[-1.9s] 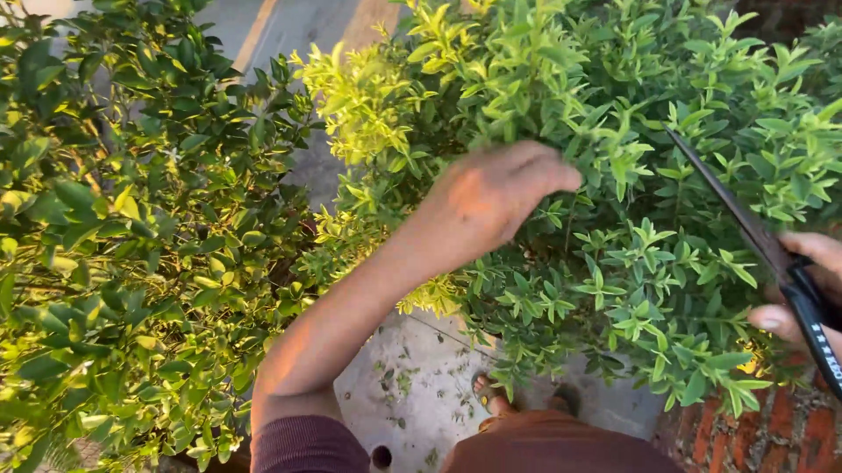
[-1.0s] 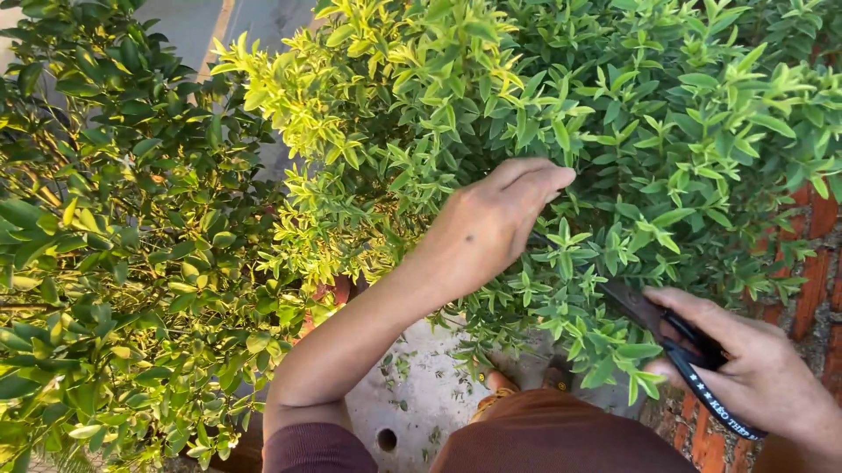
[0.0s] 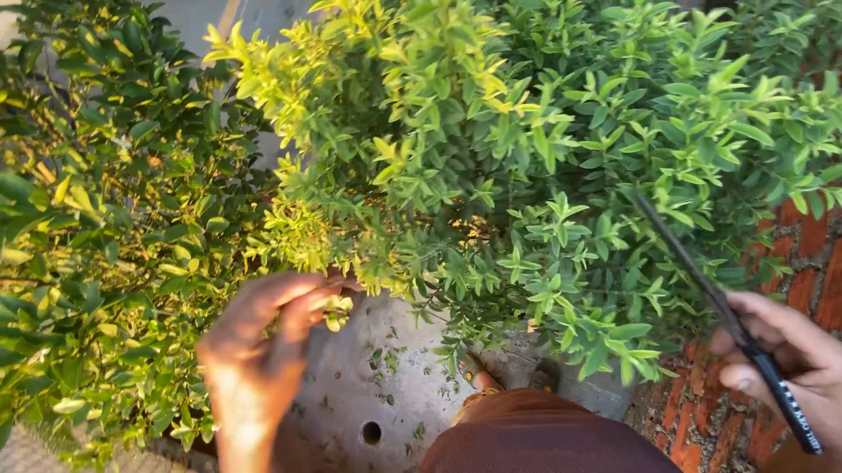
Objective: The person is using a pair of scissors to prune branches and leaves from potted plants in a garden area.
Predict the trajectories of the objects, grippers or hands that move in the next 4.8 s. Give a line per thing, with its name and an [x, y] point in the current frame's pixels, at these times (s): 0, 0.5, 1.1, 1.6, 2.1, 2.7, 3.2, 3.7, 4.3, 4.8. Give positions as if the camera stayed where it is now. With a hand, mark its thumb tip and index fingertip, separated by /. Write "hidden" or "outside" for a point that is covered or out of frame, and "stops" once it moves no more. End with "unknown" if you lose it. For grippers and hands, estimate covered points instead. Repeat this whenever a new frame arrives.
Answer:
black scissors: [734, 326] [769, 277] [693, 293] [710, 288] [533, 404] [578, 329] [608, 312] [585, 297] [566, 297] [500, 257]
left hand: [316, 295]/[311, 281] [232, 365]/[210, 338] [479, 244]/[479, 216] [445, 269]/[450, 248] [448, 272]/[450, 248] [448, 267]/[451, 246] [567, 287]/[573, 261] [474, 230]/[445, 186] [456, 224]/[418, 178] [452, 227]/[427, 188]
right hand: [722, 376]/[729, 300] [752, 351]/[776, 271] [687, 346]/[690, 263] [690, 356]/[693, 275] [554, 461]/[532, 380] [569, 364]/[563, 322] [615, 324]/[597, 323] [598, 332]/[581, 333] [579, 329]/[569, 339] [495, 290]/[493, 304]

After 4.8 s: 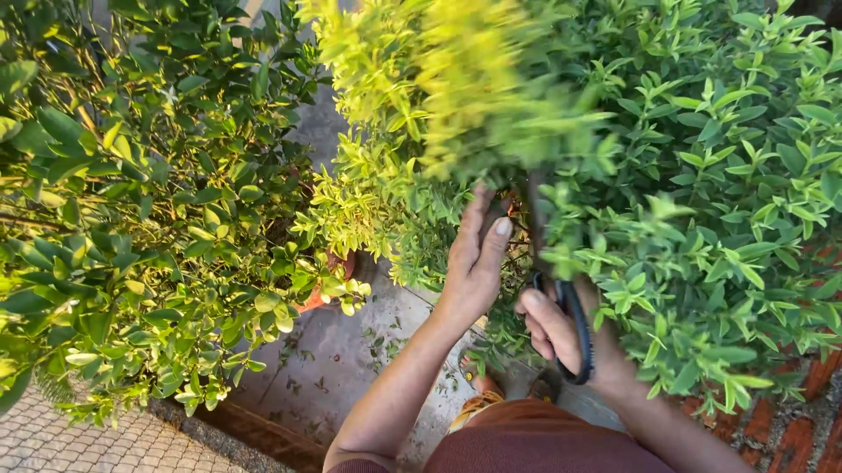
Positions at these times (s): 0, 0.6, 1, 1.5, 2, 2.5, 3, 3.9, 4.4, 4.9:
black scissors: [546, 263] [533, 287] [577, 276] [609, 299] [608, 303] [689, 403] [750, 422] [711, 402] [691, 386] [705, 380]
left hand: [502, 225]/[479, 183] [496, 227]/[473, 190] [506, 227]/[476, 182] [563, 246]/[560, 200] [556, 246]/[571, 220] [664, 239]/[678, 219] [595, 366]/[597, 359] [579, 382]/[584, 365] stops
right hand: [538, 295]/[530, 309] [510, 304]/[524, 302] [544, 307]/[541, 320] [584, 325]/[591, 295] [584, 336]/[592, 299] [650, 447]/[667, 381] outside/[749, 394] [703, 444]/[699, 381] [727, 424]/[685, 394] [769, 415]/[689, 405]

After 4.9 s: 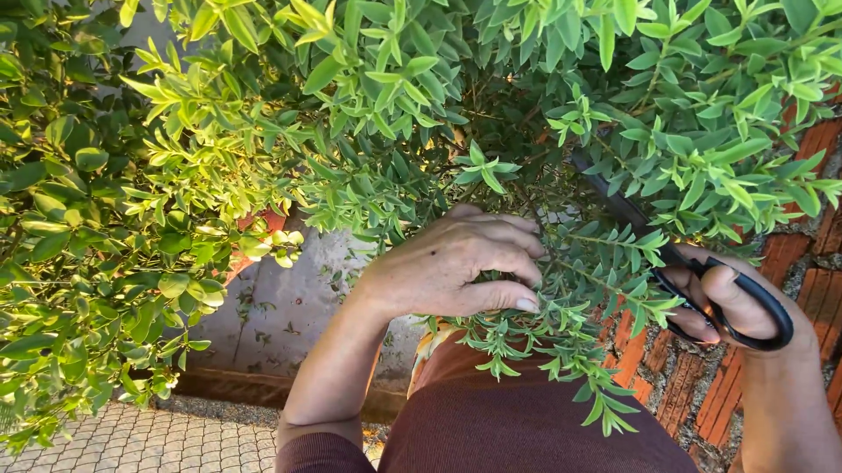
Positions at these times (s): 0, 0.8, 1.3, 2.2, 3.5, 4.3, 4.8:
black scissors: [664, 250] [681, 242] [686, 240] [682, 229] [656, 221] hidden hidden
left hand: [531, 316]/[533, 290] [529, 319]/[531, 290] [528, 319]/[530, 290] [530, 321]/[532, 291] [536, 322]/[537, 289] [523, 283]/[526, 254] [430, 267]/[430, 249]
right hand: [731, 276]/[649, 274] [744, 265]/[671, 252] [760, 253]/[666, 241] [757, 250]/[682, 250] [701, 233]/[696, 267] unknown

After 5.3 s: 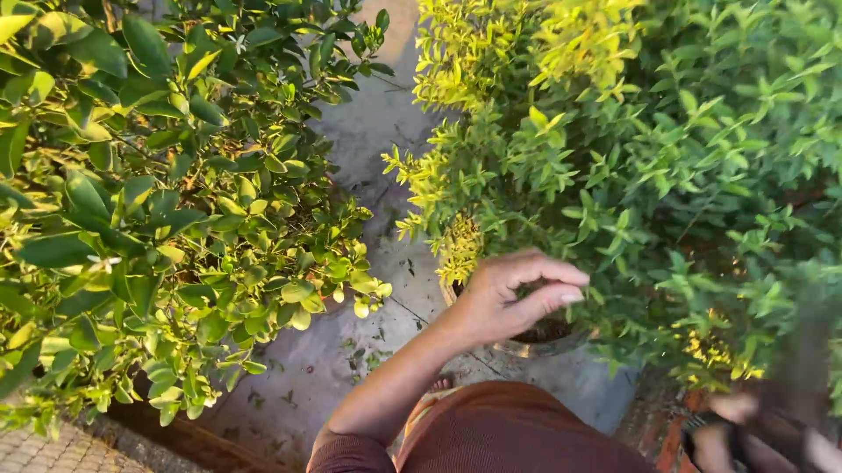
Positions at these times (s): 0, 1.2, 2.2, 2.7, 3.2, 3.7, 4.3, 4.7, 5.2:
black scissors: [783, 407] [623, 329] [545, 255] [544, 257] [548, 257] [551, 262] [536, 264] [529, 263] [533, 248]
left hand: [572, 296]/[581, 281] [506, 210]/[507, 174] [540, 148]/[543, 138] [534, 156]/[534, 146] [534, 158]/[533, 150] [524, 146]/[527, 148] [524, 157]/[527, 153] [524, 159]/[528, 155] [517, 163]/[524, 158]
right hand: [792, 430]/[713, 388] [628, 354]/[612, 329] [541, 272]/[538, 260] [548, 269]/[541, 260] [553, 268]/[539, 257] [565, 276]/[543, 266] [542, 274]/[531, 269] [535, 276]/[524, 274] [530, 256]/[525, 258]

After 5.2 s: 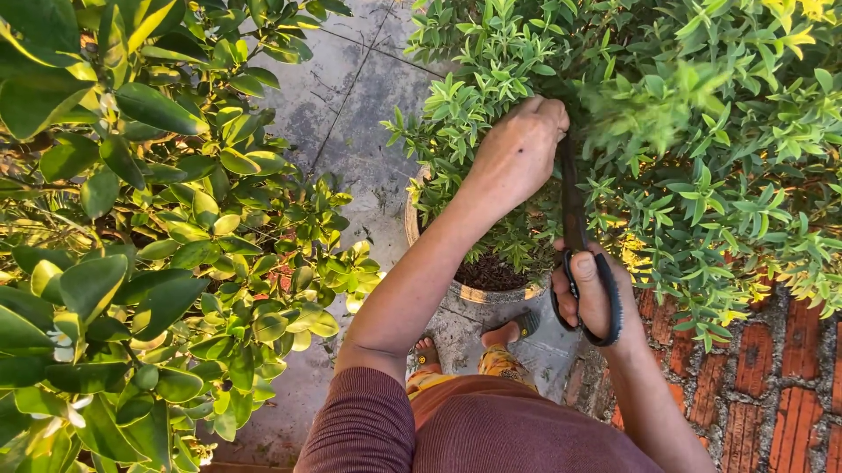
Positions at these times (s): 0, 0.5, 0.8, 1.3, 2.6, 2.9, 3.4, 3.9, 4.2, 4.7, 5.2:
black scissors: [576, 239] [653, 329] [617, 330] [630, 314] [559, 298] [565, 291] [604, 281] [633, 269] [667, 255] [624, 245] [629, 246]
left hand: [545, 135]/[554, 127] [577, 209]/[583, 207] [651, 277]/[671, 264] [555, 114]/[544, 55] [588, 148]/[593, 110] [589, 149]/[596, 112] [647, 198]/[665, 174] [647, 102]/[664, 58] [628, 107]/[643, 57] [642, 116]/[658, 69] [646, 120]/[662, 69]
right hand: [585, 256]/[559, 245] [647, 360]/[621, 318] [608, 340]/[605, 305] [628, 354]/[615, 302] [543, 301]/[550, 269] [549, 307]/[554, 272] [587, 274]/[586, 265] [618, 258]/[613, 255] [668, 257]/[643, 262] [608, 251]/[608, 257] [614, 254]/[618, 259]

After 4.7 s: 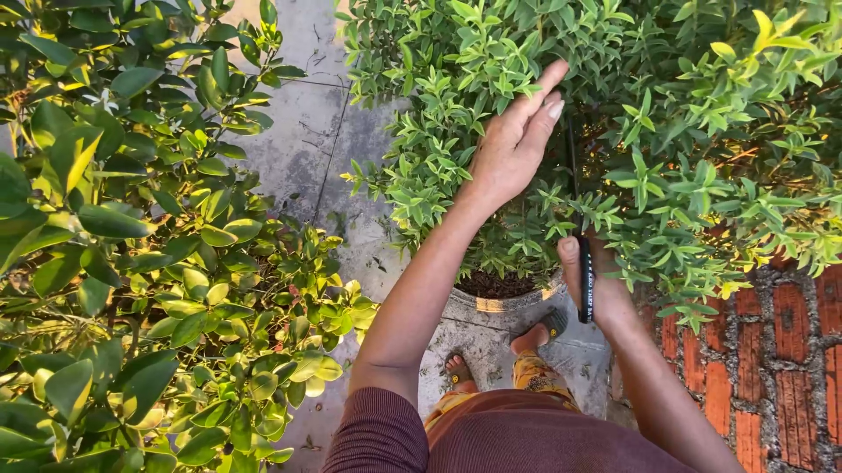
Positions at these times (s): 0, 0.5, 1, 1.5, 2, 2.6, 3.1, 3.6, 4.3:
black scissors: [581, 230] [587, 231] [591, 222] [569, 249] [562, 222] [573, 248] [610, 241] [619, 257] [623, 269]
left hand: [555, 108]/[559, 61] [558, 110]/[561, 61] [563, 113]/[563, 63] [555, 110]/[561, 60] [558, 114]/[563, 62] [555, 113]/[561, 63] [557, 125]/[563, 78] [526, 261]/[528, 243] [573, 267]/[576, 217]
right hand: [564, 239]/[571, 244] [572, 241]/[582, 244] [570, 229]/[575, 238] [573, 263]/[556, 268] [568, 229]/[548, 263] [583, 261]/[555, 255] [623, 260]/[584, 237] [637, 281]/[604, 250] [640, 304]/[606, 268]

